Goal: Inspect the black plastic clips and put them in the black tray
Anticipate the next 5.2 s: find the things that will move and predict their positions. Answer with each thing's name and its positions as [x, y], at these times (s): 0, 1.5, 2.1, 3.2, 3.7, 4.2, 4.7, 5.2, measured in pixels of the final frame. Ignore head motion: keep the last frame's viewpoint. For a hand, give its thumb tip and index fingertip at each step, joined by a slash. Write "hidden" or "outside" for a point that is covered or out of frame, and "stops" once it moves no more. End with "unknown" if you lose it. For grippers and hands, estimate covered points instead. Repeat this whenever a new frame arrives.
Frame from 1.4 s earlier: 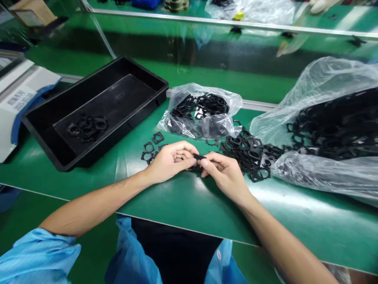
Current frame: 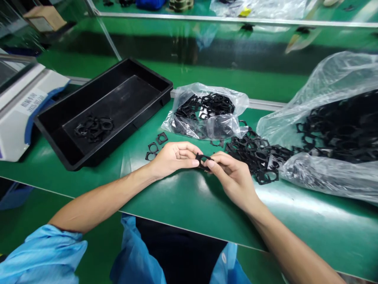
left hand: [202, 163]/[199, 155] [202, 166]/[202, 160] [202, 165]/[201, 154] [199, 159]/[200, 151] [200, 163]/[200, 163] [200, 161]/[197, 156] [200, 161]/[197, 161] [202, 164]/[202, 160]
right hand: [205, 159]/[206, 171] [202, 159]/[202, 168] [204, 160]/[203, 169] [203, 164]/[206, 159] [200, 169]/[199, 169] [202, 167]/[200, 168] [201, 168]/[199, 169] [203, 167]/[206, 171]

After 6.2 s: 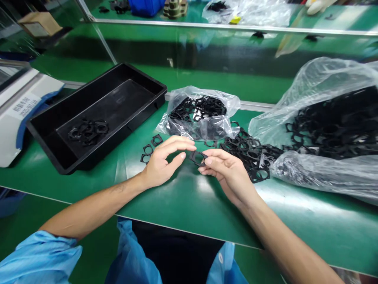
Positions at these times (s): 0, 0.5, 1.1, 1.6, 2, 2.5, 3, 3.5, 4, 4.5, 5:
black plastic clip: [198, 159] [196, 159] [197, 164] [195, 158] [77, 124] hidden hidden hidden hidden hidden hidden
black plastic clip: hidden hidden hidden hidden [215, 158] [198, 163] [199, 162] [202, 161] [187, 169] [196, 159] [196, 162]
thin black ring gasket: hidden hidden hidden hidden [162, 150] [162, 150] [162, 149] [176, 146] [170, 143] [188, 156] [190, 161]
left hand: [188, 154]/[194, 149] [190, 155]/[192, 152] [193, 160]/[192, 161] [191, 153]/[191, 153] [74, 116]/[66, 114] [158, 155]/[160, 145] [165, 152]/[165, 149] [185, 144]/[176, 145] [188, 146]/[174, 144] [193, 161]/[196, 150] [195, 165]/[197, 156]
right hand: [202, 159]/[203, 154] [199, 164]/[199, 158] [200, 163]/[202, 164] [195, 159]/[197, 153] [212, 155]/[207, 154] [197, 168]/[190, 155] [200, 165]/[193, 154] [199, 158]/[202, 147] [190, 168]/[194, 166] [197, 160]/[202, 160] [198, 162]/[202, 162]

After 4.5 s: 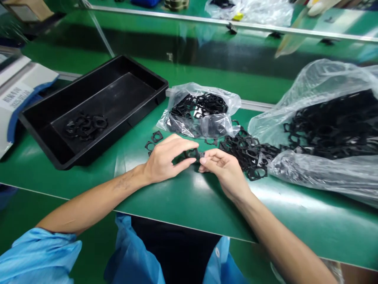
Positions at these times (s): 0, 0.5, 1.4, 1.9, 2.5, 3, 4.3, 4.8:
thin black ring gasket: [190, 154] [191, 158] [195, 160] hidden hidden hidden hidden hidden
left hand: [195, 158]/[198, 148] [197, 162]/[198, 154] [198, 165]/[201, 155] [195, 154]/[191, 152] [196, 155]/[190, 151] [194, 156]/[194, 156] [196, 161]/[197, 161] [194, 158]/[197, 159]
right hand: [199, 158]/[203, 158] [201, 160]/[203, 160] [201, 158]/[204, 161] [201, 159]/[206, 161] [202, 160]/[205, 163] [205, 154]/[208, 165] [212, 160]/[204, 159] [205, 158]/[205, 158]

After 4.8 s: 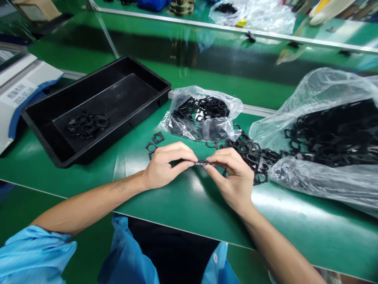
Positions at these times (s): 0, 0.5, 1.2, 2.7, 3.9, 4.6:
left hand: [194, 161]/[197, 162] [193, 160]/[196, 162] [198, 167]/[197, 167] [196, 166]/[196, 168] [198, 170]/[200, 170] [199, 163]/[195, 160]
right hand: [206, 161]/[206, 162] [206, 162]/[208, 162] [205, 168]/[199, 170] [205, 172]/[199, 175] [202, 168]/[201, 172] [202, 165]/[204, 167]

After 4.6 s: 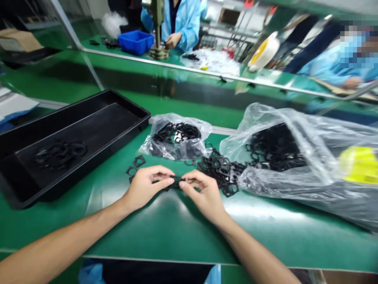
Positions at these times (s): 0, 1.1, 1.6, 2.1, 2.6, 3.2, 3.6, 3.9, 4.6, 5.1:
left hand: [176, 179]/[174, 176] [177, 177]/[175, 176] [176, 188]/[174, 185] [176, 179]/[173, 176] [177, 181]/[177, 173] [175, 177]/[170, 171] [176, 178]/[170, 172] [176, 179]/[170, 173] [175, 178]/[173, 171] [176, 179]/[172, 175]

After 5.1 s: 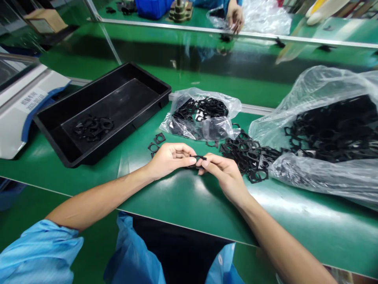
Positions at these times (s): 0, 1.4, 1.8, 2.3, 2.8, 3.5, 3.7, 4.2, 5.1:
left hand: [198, 161]/[194, 157] [196, 162]/[193, 165] [199, 164]/[194, 158] [201, 165]/[195, 163] [202, 165]/[195, 162] [198, 167]/[197, 162] [199, 162]/[195, 159] [198, 156]/[191, 151] [194, 161]/[197, 162]
right hand: [200, 158]/[198, 168] [197, 161]/[195, 169] [201, 158]/[199, 160] [200, 159]/[197, 165] [197, 161]/[198, 164] [200, 162]/[202, 165] [199, 161]/[202, 162] [200, 159]/[201, 160] [196, 167]/[193, 167]

